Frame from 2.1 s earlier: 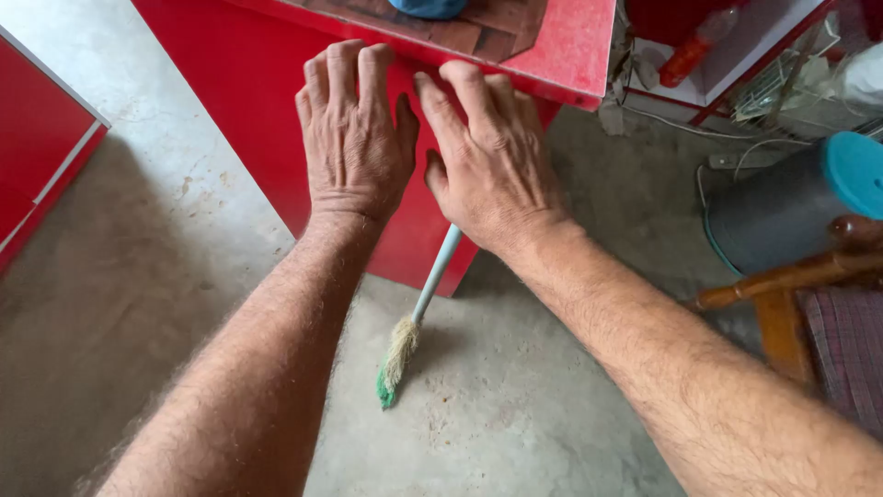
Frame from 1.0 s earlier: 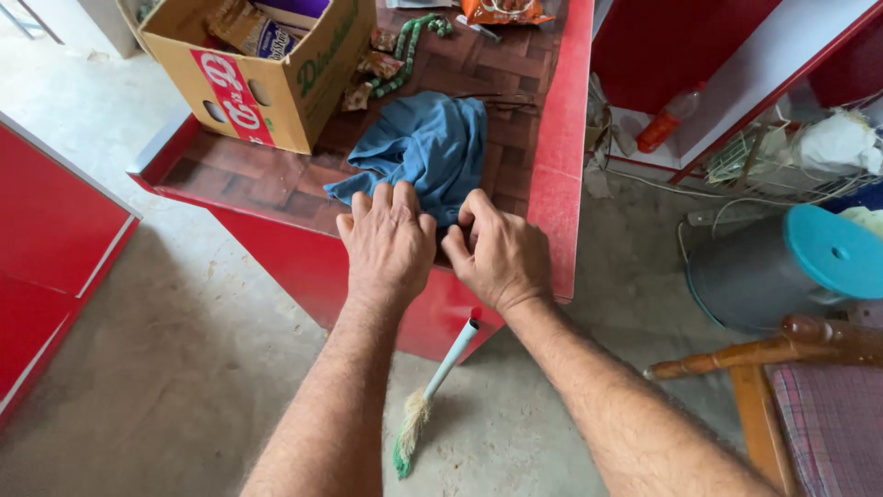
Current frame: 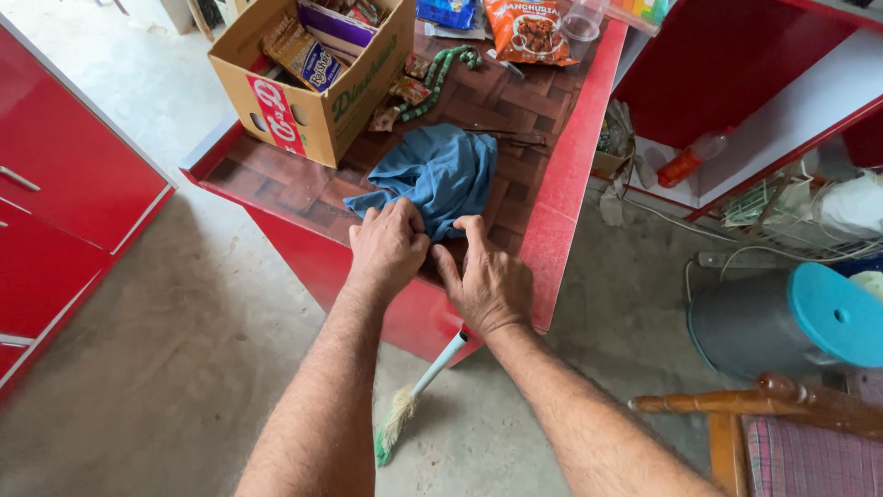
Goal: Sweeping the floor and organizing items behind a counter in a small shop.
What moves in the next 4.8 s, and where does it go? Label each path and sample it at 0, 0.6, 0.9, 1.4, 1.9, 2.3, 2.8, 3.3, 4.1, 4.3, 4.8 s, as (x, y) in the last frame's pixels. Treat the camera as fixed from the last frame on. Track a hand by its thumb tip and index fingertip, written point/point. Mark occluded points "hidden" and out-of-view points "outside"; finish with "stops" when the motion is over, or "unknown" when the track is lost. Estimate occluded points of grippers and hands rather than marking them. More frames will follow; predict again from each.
left hand: (419, 240)/(415, 228) (407, 220)/(402, 207) (366, 179)/(367, 168) (255, 9)/(251, 2) (245, 25)/outside (248, 18)/(243, 5) outside outside outside outside outside
right hand: (435, 247)/(460, 224) (417, 224)/(445, 202) (370, 171)/(374, 145) (265, 9)/outside (252, 14)/outside (255, 2)/(256, 7) (247, 13)/outside (261, 20)/outside (259, 21)/outside (266, 12)/outside outside

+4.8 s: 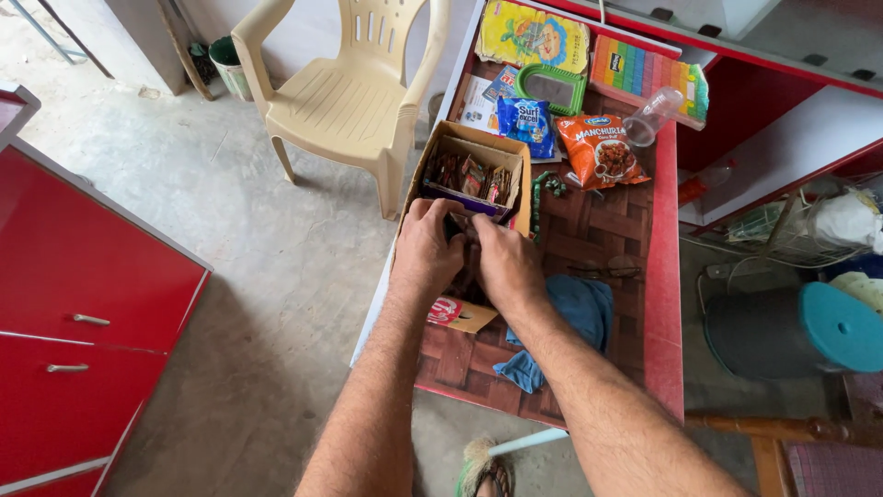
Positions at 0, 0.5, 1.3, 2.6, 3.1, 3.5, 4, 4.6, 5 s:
orange and blue sachet: (453, 228) (460, 210) (489, 205) (539, 205) (526, 203) (513, 202) (500, 202) (465, 209) (355, 249)
small white and red sachet: hidden hidden hidden hidden hidden hidden (562, 201) (506, 221) (380, 273)
left hand: (456, 239)/(456, 208) (461, 233)/(453, 200) (506, 208)/(490, 198) (551, 234)/(555, 162) (546, 225)/(546, 164) (529, 221)/(535, 165) (526, 220)/(519, 176) (508, 215)/(491, 202) (355, 265)/(355, 250)
right hand: (488, 238)/(476, 227) (477, 232)/(478, 213) (540, 228)/(540, 208) (508, 260)/(509, 244) (508, 259)/(510, 247) (531, 250)/(527, 250) (567, 193)/(562, 181) (512, 215)/(528, 200) (372, 259)/(398, 225)

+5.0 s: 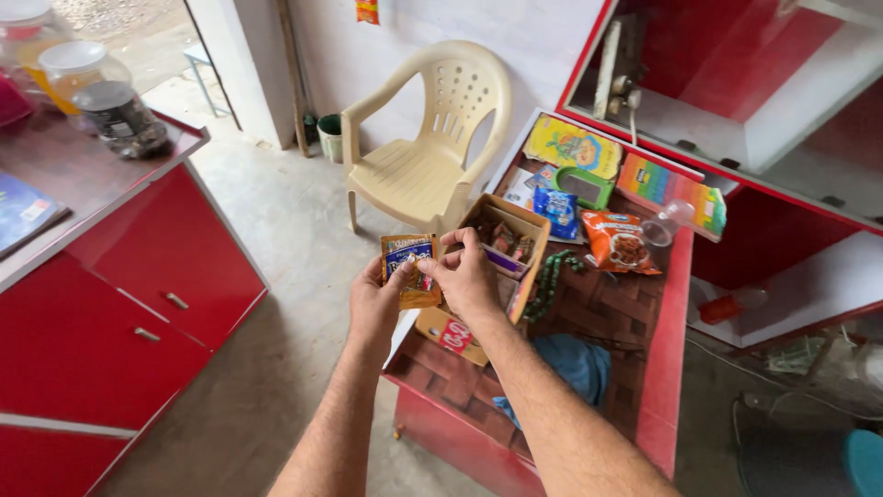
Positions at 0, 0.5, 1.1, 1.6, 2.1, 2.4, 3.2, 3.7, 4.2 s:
orange and blue sachet: (410, 268) (150, 271) (41, 226) (98, 207) (91, 204) (96, 208) (100, 217) (95, 216) (82, 210)
small white and red sachet: (425, 276) (167, 277) (54, 235) (102, 208) (97, 206) (104, 211) (103, 218) (101, 212) (73, 214)
left hand: (409, 262)/(411, 254) (150, 262)/(157, 262) (33, 230)/(31, 226) (86, 206)/(87, 205) (79, 205)/(72, 201) (81, 213)/(80, 210) (87, 224)/(76, 222) (81, 224)/(73, 226) (75, 224)/(75, 231)
right hand: (422, 263)/(446, 244) (162, 263)/(165, 256) (44, 225)/(40, 218) (97, 199)/(98, 195) (94, 197)/(94, 193) (101, 204)/(102, 198) (103, 210)/(110, 200) (100, 207)/(113, 196) (73, 201)/(72, 172)

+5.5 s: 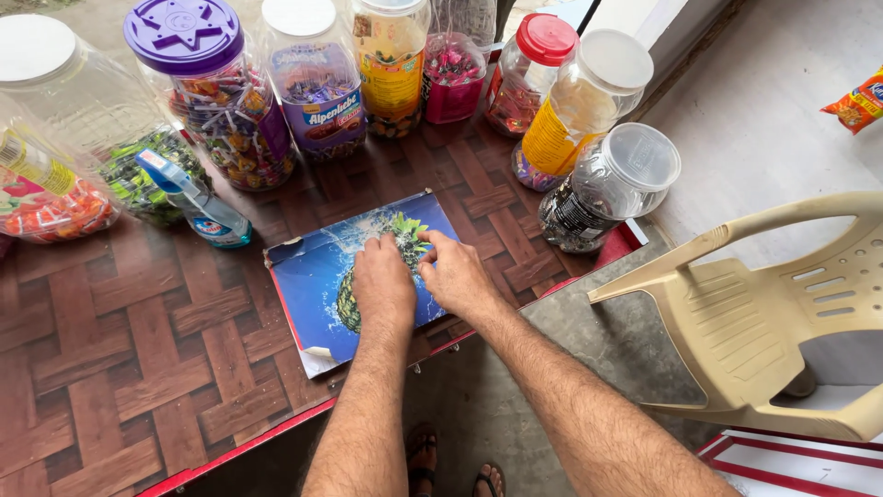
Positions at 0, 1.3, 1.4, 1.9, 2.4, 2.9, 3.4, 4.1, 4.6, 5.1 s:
yellow-green banknote: hidden (481, 296) (492, 311) (572, 491) outside outside outside hidden hidden hidden
left hand: (401, 270)/(388, 242) (454, 282)/(455, 264) (468, 291)/(462, 275) (504, 409)/(501, 379) outside outside outside outside outside outside
right hand: (424, 264)/(421, 234) (479, 279)/(473, 251) (487, 291)/(482, 261) (551, 418)/(542, 380) outside outside outside outside outside outside

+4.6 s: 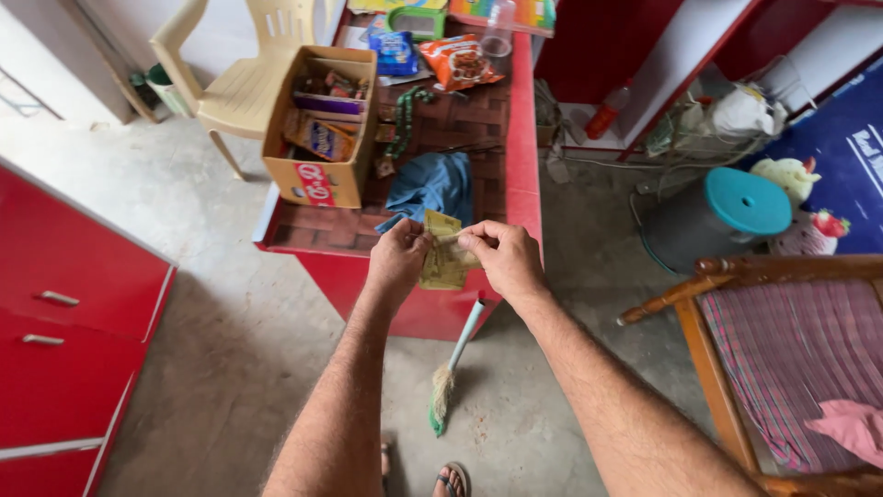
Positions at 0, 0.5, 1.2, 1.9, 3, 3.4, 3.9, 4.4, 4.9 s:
yellow-green banknote: (443, 250) (550, 245) (601, 198) (602, 179) (564, 119) (559, 115) (558, 120) (559, 119) (552, 117)
left hand: (428, 236)/(425, 235) (533, 245)/(537, 234) (589, 211)/(599, 193) (596, 169)/(590, 160) (553, 102)/(547, 101) (547, 97)/(541, 102) (551, 97)/(547, 92) (554, 109)/(554, 105) (549, 104)/(549, 96)
right hand: (461, 240)/(462, 236) (579, 233)/(575, 227) (616, 196)/(634, 179) (615, 169)/(619, 162) (575, 120)/(567, 107) (568, 121)/(566, 105) (569, 124)/(561, 113) (567, 124)/(561, 113) (553, 122)/(549, 109)

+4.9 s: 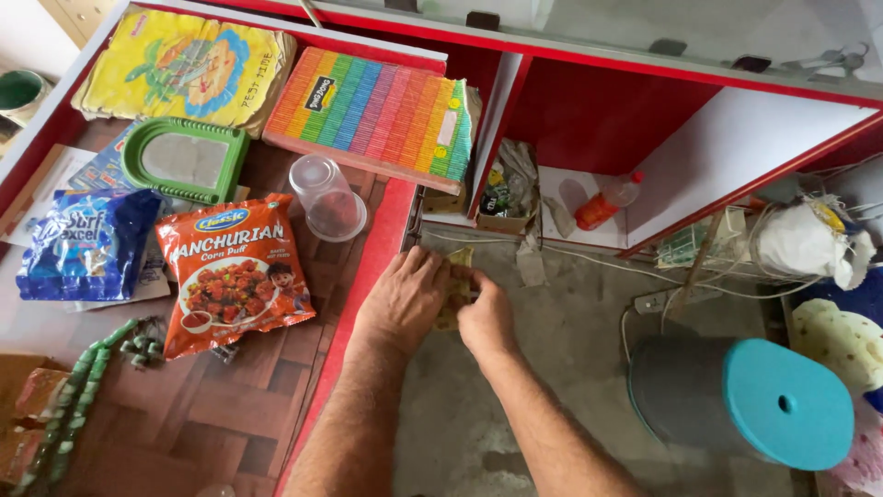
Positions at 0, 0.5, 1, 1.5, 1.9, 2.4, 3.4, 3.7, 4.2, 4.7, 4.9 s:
yellow-green banknote: (457, 287) (458, 277) (453, 267) (459, 268) (468, 263) (469, 275) (476, 283) (477, 283) (477, 276) stops
left hand: (435, 292)/(440, 271) (434, 285)/(437, 264) (441, 282)/(442, 269) (441, 282)/(441, 273) (448, 277)/(450, 265) (449, 270)/(455, 254) (474, 272)/(470, 252) (489, 265)/(471, 246) (466, 266)/(465, 252) (461, 250)/(471, 241) (453, 256)/(470, 241)
right hand: (457, 297)/(455, 271) (456, 278)/(456, 266) (458, 268)/(456, 258) (461, 269)/(459, 258) (475, 271)/(467, 254) (466, 268)/(466, 249) (478, 287)/(493, 241) (481, 289)/(480, 249) (482, 285)/(481, 263) (481, 277)/(480, 270) (483, 279)/(478, 276)

